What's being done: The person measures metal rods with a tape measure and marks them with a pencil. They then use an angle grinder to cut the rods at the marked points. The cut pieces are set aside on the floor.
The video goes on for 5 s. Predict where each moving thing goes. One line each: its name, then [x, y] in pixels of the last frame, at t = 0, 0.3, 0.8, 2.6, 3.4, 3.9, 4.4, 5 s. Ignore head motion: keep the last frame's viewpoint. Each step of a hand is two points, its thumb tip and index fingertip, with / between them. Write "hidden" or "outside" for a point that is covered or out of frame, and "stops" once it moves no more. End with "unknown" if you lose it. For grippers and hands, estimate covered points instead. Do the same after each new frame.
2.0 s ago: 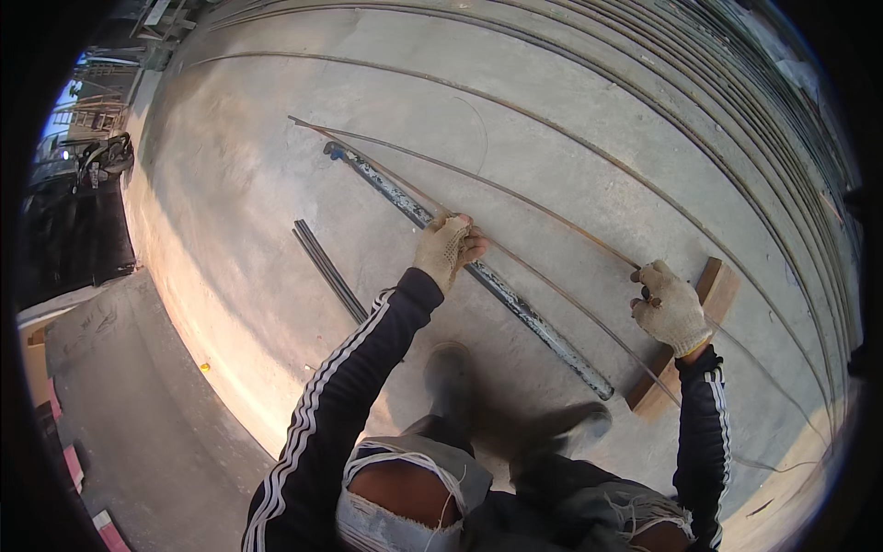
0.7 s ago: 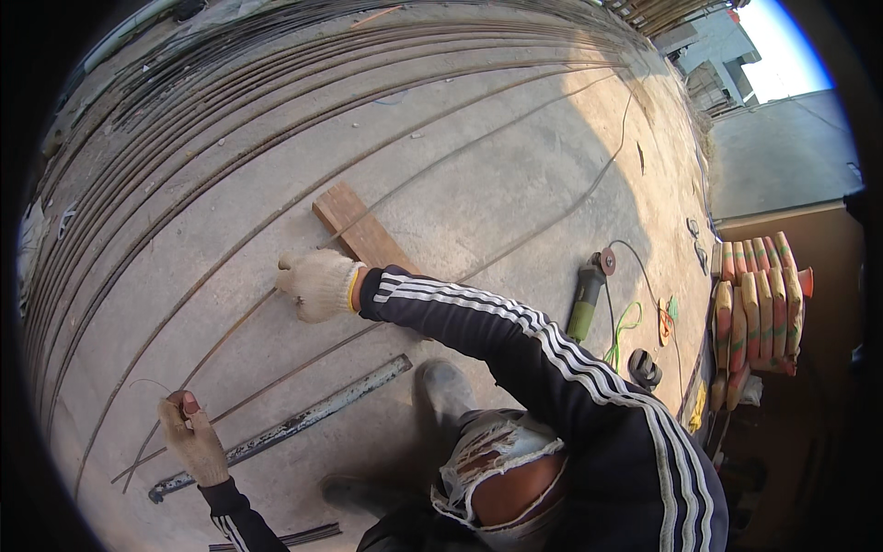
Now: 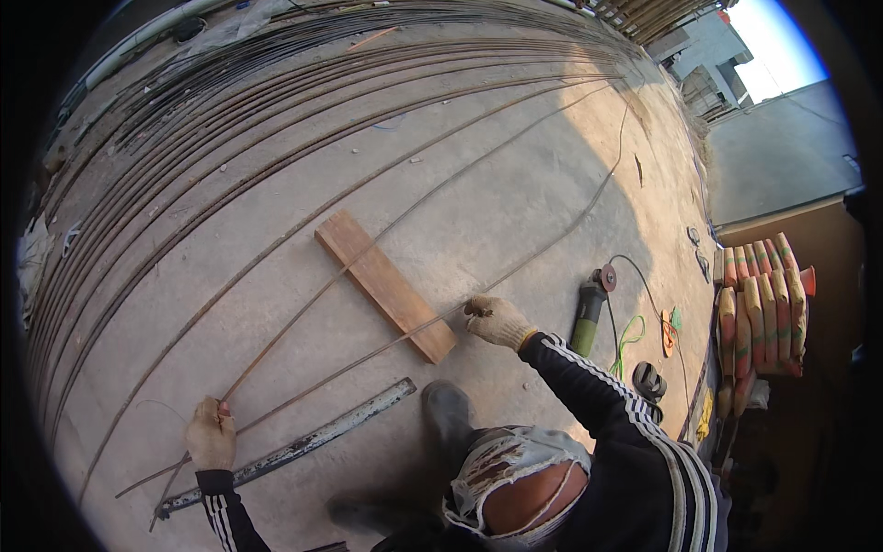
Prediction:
thin rusty rebar rod with a kinked end: [379, 351] [378, 350] [374, 356] [305, 367] [324, 410] [318, 393] stops
thin rusty rebar rod: [310, 304] [308, 306] [312, 302] [291, 372] [258, 363] [253, 376] stops
orange and black tape measure: [476, 308] [484, 313] [482, 309] [351, 322] [322, 307] [375, 416] [350, 432] [315, 465]
chipped blue rebar bending bar: [290, 451] [290, 451] [290, 451] [290, 451] [290, 451] [274, 453] [294, 492] [284, 497]
left hand: [221, 404]/[216, 412] [222, 406]/[216, 411] [249, 435]/[222, 391] [223, 458]/[219, 442] [232, 468]/[229, 457] [279, 464]/[264, 450] [291, 502]/[280, 488] [276, 471]/[272, 454]
right hand: [473, 325]/[470, 312] [479, 294]/[471, 299] [477, 288]/[469, 291] [354, 315]/[336, 306] [324, 305]/[320, 298] [380, 415]/[366, 412] [311, 410]/[322, 428] [268, 435]/[285, 451]

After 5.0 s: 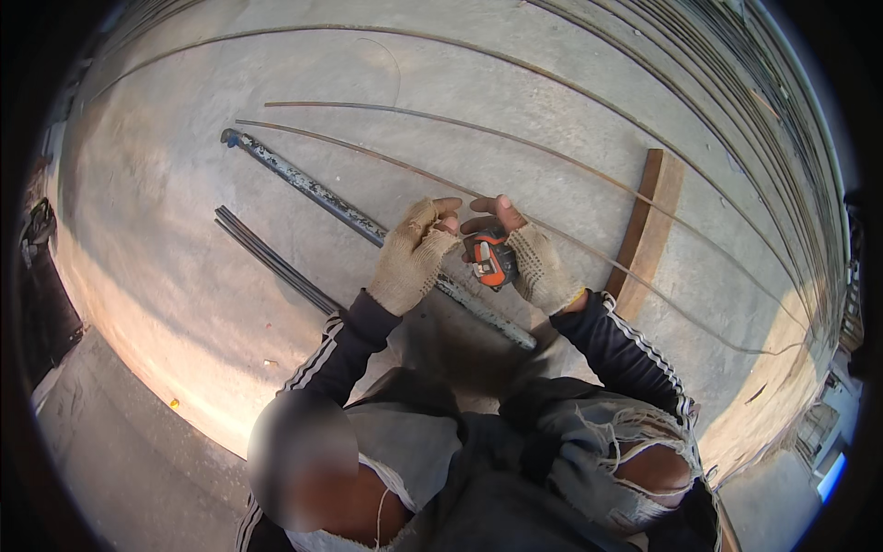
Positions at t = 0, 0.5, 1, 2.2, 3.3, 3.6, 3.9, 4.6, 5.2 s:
orange and black tape measure: [490, 259] [480, 270] [577, 296] [615, 264] [627, 265] [627, 267] [621, 267] stops
left hand: [458, 221]/[457, 206] [455, 256]/[463, 257] [214, 160]/[222, 155] [236, 117]/[242, 113] [613, 281]/[614, 259] [602, 275]/[609, 261] [600, 271]/[603, 256] [600, 269]/[601, 261] [592, 277]/[594, 266]
right hand: [506, 196]/[471, 218] [456, 278]/[470, 240] [571, 310]/[577, 279] [619, 285]/[624, 264] [633, 231]/[616, 231] [630, 236]/[612, 226] [618, 236]/[606, 238] stops

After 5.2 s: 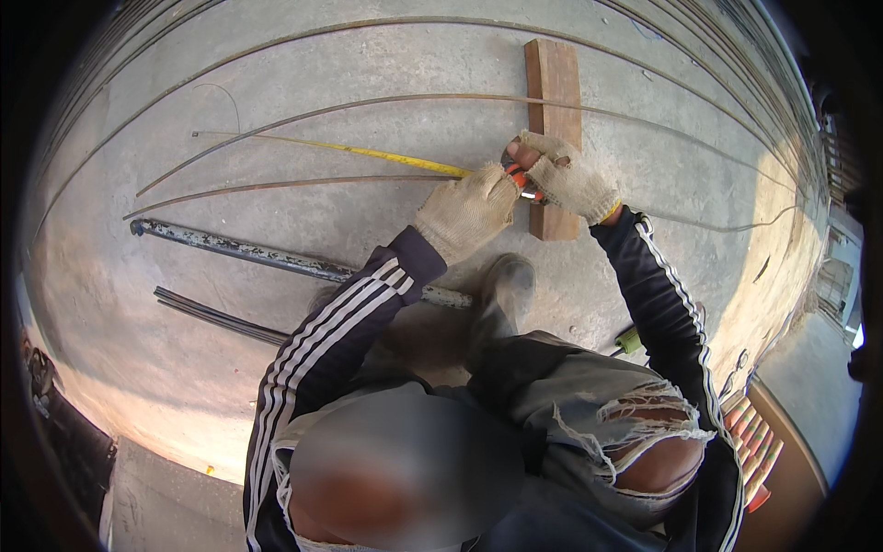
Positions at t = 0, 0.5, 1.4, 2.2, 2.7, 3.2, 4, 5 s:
orange and black tape measure: [524, 182] [515, 180] [394, 238] [449, 217] [478, 211] [457, 212] [461, 211] [498, 213]
small white chalk piece: hidden [440, 234] hidden [367, 206] stops
left hand: [502, 208]/[499, 195] [435, 244]/[436, 237] [339, 225]/[339, 221] [131, 206]/[134, 202] [137, 203]/[140, 197] [128, 211]/[127, 206] [132, 220]/[131, 214] [131, 217]/[135, 211]
right hand: [514, 152]/[511, 159] [511, 159]/[506, 159] [400, 257]/[379, 218] [474, 224]/[457, 195] [491, 220]/[474, 188] [465, 221]/[455, 199] [467, 220]/[456, 196] [499, 225]/[482, 194]

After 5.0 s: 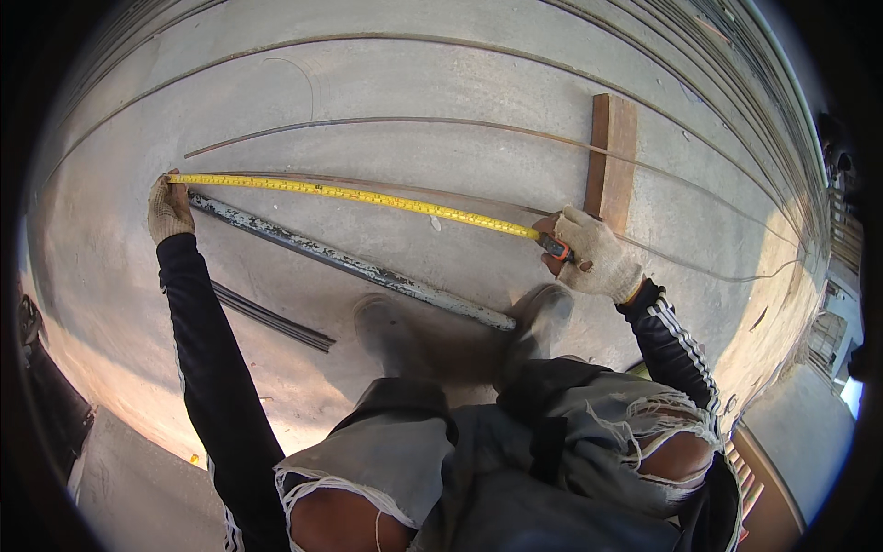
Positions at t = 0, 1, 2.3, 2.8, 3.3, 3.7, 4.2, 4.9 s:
orange and black tape measure: [555, 247] [638, 236] stops
small white chalk piece: [436, 224] [436, 224] [436, 224] [436, 224] hidden hidden hidden [410, 198]
left hand: [159, 182]/[165, 177] [403, 180]/[392, 175] [392, 182]/[377, 182] [400, 182]/[384, 180] [405, 180]/[385, 182] [403, 181]/[384, 184] [403, 183]/[389, 178] [400, 179]/[392, 176]
right hand: [557, 259]/[546, 229] [636, 247]/[628, 223] [645, 252]/[643, 226] [503, 254]/[505, 239] [435, 227]/[438, 212] [438, 234]/[438, 211] [451, 246]/[446, 220] [416, 214]/[411, 206]

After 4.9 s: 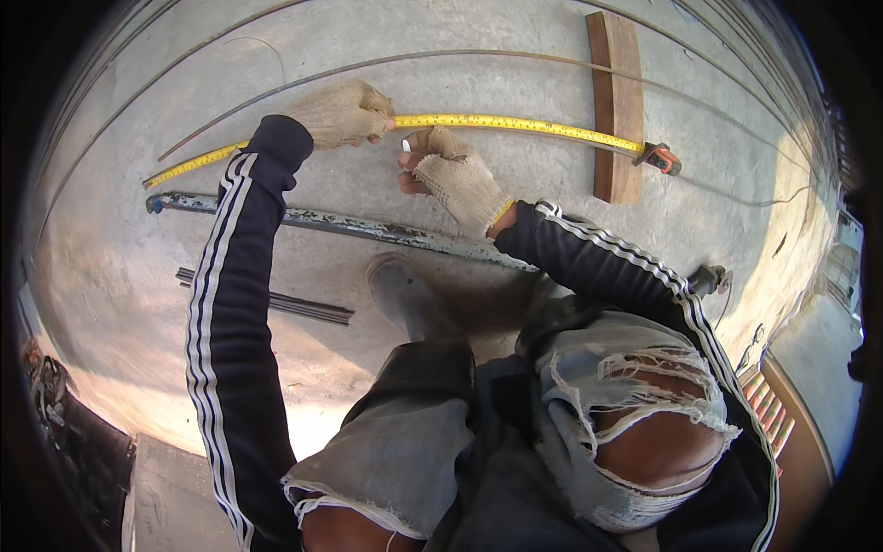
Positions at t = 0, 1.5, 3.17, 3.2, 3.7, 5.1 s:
orange and black tape measure: [662, 159] [660, 159] [662, 160] [662, 159] [662, 156] [727, 193]
small white chalk piece: [406, 145] [412, 174] [436, 211] [445, 213] hidden hidden
left hand: [391, 126]/[383, 127] [383, 132]/[374, 135] [379, 134]/[367, 140] [380, 135]/[367, 141] [374, 128]/[356, 139] [357, 116]/[344, 114]
right hand: [415, 160]/[408, 153] [412, 184]/[408, 182] [434, 184]/[425, 184] [444, 199]/[431, 196] [655, 159]/[650, 128] [720, 194]/[715, 185]

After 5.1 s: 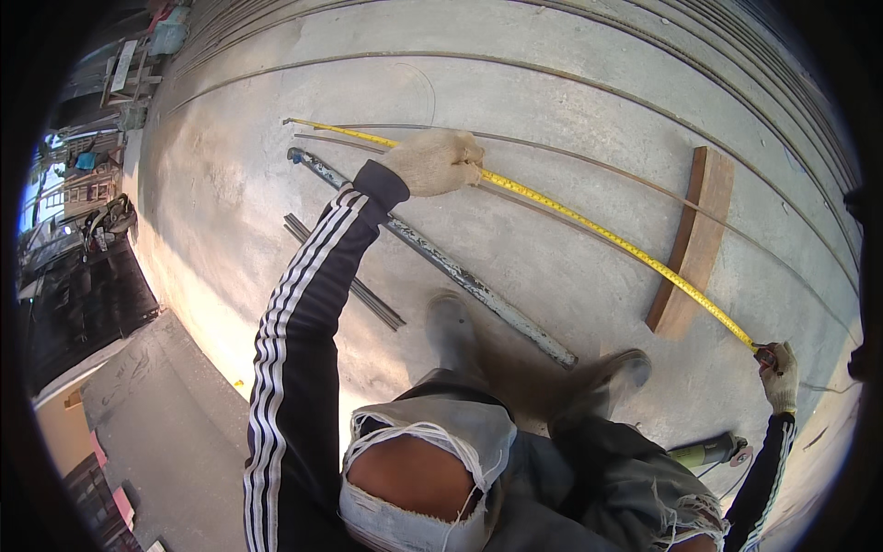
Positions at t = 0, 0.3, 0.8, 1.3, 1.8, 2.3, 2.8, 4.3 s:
orange and black tape measure: [766, 356] [764, 347] [759, 338] [766, 340] [762, 352] stops
left hand: [474, 174]/[467, 168] [468, 180]/[467, 173] [454, 171]/[452, 167] [433, 172]/[438, 161] [677, 228]/[667, 211] [740, 336]/[732, 317] [747, 344]/[737, 329] [730, 335]/[719, 321]
right hand: [772, 362]/[769, 352] [774, 357]/[772, 346] [772, 347]/[770, 336] [761, 353]/[763, 335] [763, 363]/[769, 347] [761, 355]/[770, 344] stops

